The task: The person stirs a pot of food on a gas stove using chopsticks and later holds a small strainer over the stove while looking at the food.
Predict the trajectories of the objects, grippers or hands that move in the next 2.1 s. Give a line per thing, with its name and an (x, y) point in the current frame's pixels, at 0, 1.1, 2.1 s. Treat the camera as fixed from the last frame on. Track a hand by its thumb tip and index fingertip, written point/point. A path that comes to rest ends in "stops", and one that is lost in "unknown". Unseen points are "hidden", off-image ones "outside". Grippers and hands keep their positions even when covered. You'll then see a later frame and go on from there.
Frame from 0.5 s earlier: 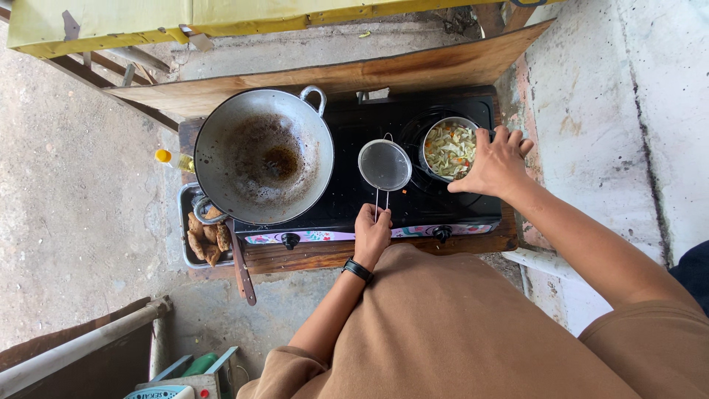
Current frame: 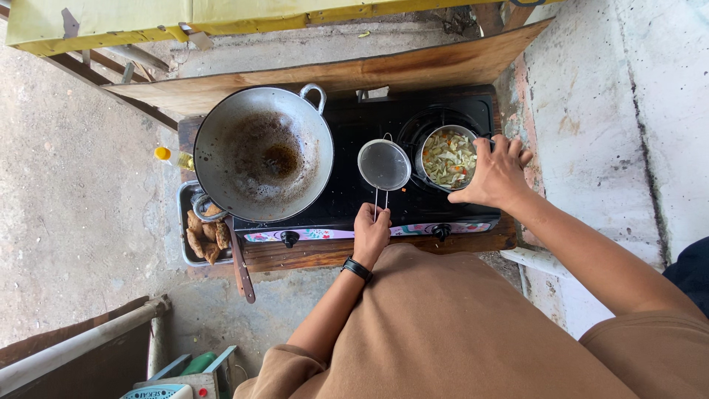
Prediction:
small metal pot of vegetable soup: (450, 157) (422, 169) (383, 301)
small metal mesh strainer: (384, 166) (367, 214) (377, 307)
left hand: (387, 208)/(382, 213) (388, 251)/(386, 258) (404, 331)/(404, 338)
right hand: (452, 202)/(480, 145) (443, 206)/(442, 146) (421, 323)/(390, 271)

